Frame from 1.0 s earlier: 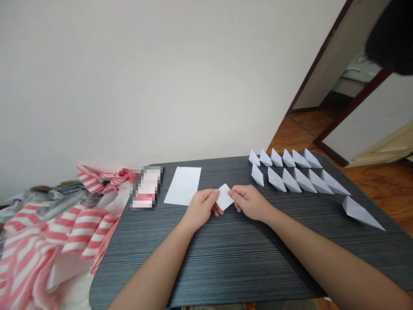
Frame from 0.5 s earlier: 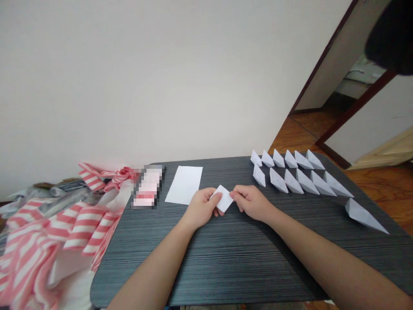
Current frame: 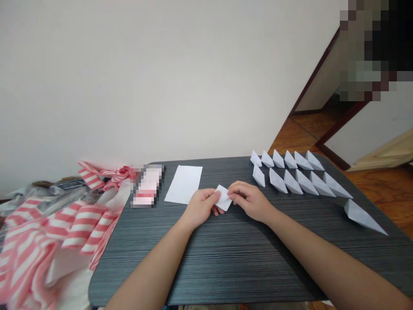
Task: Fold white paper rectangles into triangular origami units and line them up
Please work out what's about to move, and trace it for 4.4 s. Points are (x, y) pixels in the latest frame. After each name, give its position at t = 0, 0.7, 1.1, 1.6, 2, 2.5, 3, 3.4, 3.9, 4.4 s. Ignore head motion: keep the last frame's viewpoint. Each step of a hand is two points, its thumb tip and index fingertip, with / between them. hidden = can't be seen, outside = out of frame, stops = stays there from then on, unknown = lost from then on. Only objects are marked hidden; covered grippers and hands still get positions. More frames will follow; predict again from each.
right hand: (231, 195)/(229, 197) (233, 192)/(232, 195) (233, 190)/(233, 195) (232, 192)/(230, 191) (232, 193)/(237, 205) (230, 197)/(236, 208) (230, 194)/(237, 205) (232, 192)/(239, 203) (228, 199)/(235, 209) (229, 198)/(236, 210)

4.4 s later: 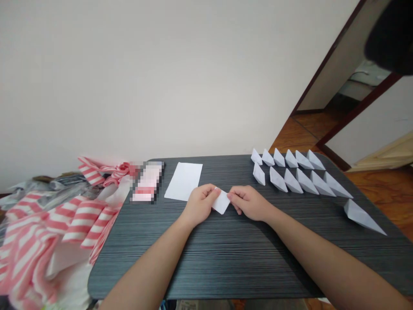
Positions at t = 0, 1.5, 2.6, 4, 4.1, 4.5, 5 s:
folded white paper boat: (221, 201) (228, 203) (220, 197) (222, 193) stops
left hand: (220, 190)/(220, 199) (220, 188)/(226, 196) (221, 191)/(221, 194) (225, 194)/(226, 200) (224, 195)/(226, 201) (223, 193)/(226, 200) (226, 196)/(226, 201)
right hand: (229, 196)/(235, 207) (230, 195)/(223, 197) (227, 202)/(222, 200) (230, 193)/(233, 203) stops

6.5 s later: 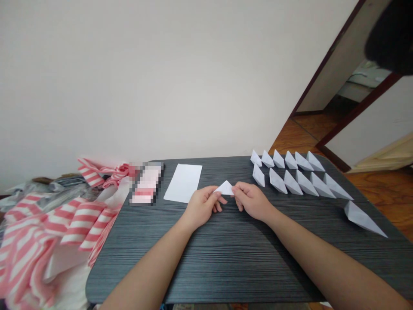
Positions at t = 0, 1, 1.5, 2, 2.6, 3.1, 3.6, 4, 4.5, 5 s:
folded white paper boat: (225, 189) (222, 193) (221, 194) (219, 194) (222, 194) (223, 191) (223, 192) (222, 198) stops
left hand: (221, 192)/(226, 192) (223, 194)/(224, 201) (226, 197)/(226, 203) (224, 196)/(224, 204) (220, 190)/(224, 198) (218, 188)/(222, 189) (220, 190)/(222, 197) (222, 192)/(221, 196) (221, 192)/(223, 201) (219, 190)/(223, 200)
right hand: (233, 189)/(235, 199) (230, 194)/(235, 205) (228, 197)/(233, 208) (227, 201)/(232, 212) (228, 198)/(233, 211) (229, 197)/(231, 207) (229, 197)/(232, 208) (228, 198)/(231, 207) (229, 196)/(232, 206) (229, 194)/(232, 206)

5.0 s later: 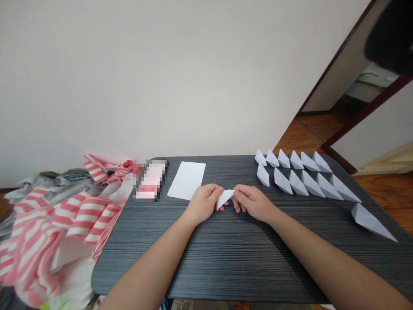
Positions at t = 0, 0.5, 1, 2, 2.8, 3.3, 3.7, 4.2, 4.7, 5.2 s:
left hand: (223, 188)/(227, 198) (218, 183)/(224, 188) (225, 189)/(226, 193) (233, 200)/(231, 191) (226, 191)/(225, 183) (230, 197)/(227, 199) (230, 198)/(230, 204) (233, 202)/(231, 209) (233, 203)/(233, 209) (232, 198)/(230, 206)
right hand: (233, 193)/(236, 205) (234, 191)/(237, 201) (231, 198)/(232, 200) (232, 196)/(231, 199) (235, 193)/(224, 187) (232, 195)/(233, 202) (232, 194)/(234, 202) (232, 196)/(233, 202) (232, 196)/(235, 204) (232, 195)/(238, 207)

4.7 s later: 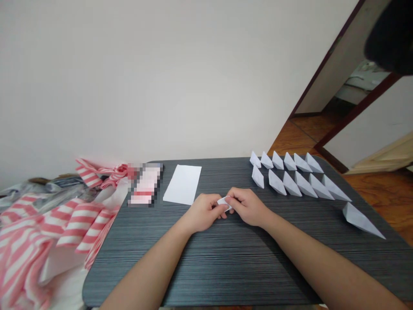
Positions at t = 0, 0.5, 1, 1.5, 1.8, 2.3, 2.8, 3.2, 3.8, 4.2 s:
folded white paper boat: (225, 202) (224, 202) (223, 206) (223, 208) (223, 207) (223, 208) (222, 203) (222, 202) (218, 190) (222, 186)
left hand: (228, 206)/(228, 213) (227, 201)/(225, 209) (223, 197)/(224, 205) (223, 198)/(224, 205) (223, 198)/(223, 203) (222, 198)/(224, 204) (219, 192)/(220, 198) (221, 194)/(223, 196) (207, 182)/(207, 186) (215, 187)/(214, 186)
right hand: (227, 199)/(230, 207) (227, 198)/(233, 210) (225, 200)/(231, 211) (225, 201)/(232, 214) (225, 200)/(232, 213) (225, 201)/(233, 215) (227, 198)/(230, 211) (226, 197)/(228, 209) (230, 190)/(227, 193) (235, 185)/(233, 187)

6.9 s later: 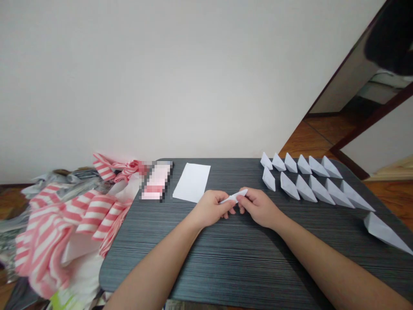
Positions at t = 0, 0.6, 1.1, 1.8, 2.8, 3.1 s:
left hand: (235, 201)/(235, 212) (236, 202)/(235, 213) (234, 198)/(234, 205) (233, 194)/(230, 191) (229, 194)/(233, 198) (228, 193)/(232, 198)
right hand: (238, 197)/(241, 207) (237, 199)/(239, 207) (243, 189)/(245, 199) (240, 192)/(238, 192) (238, 198)/(234, 200) (237, 199)/(233, 199)

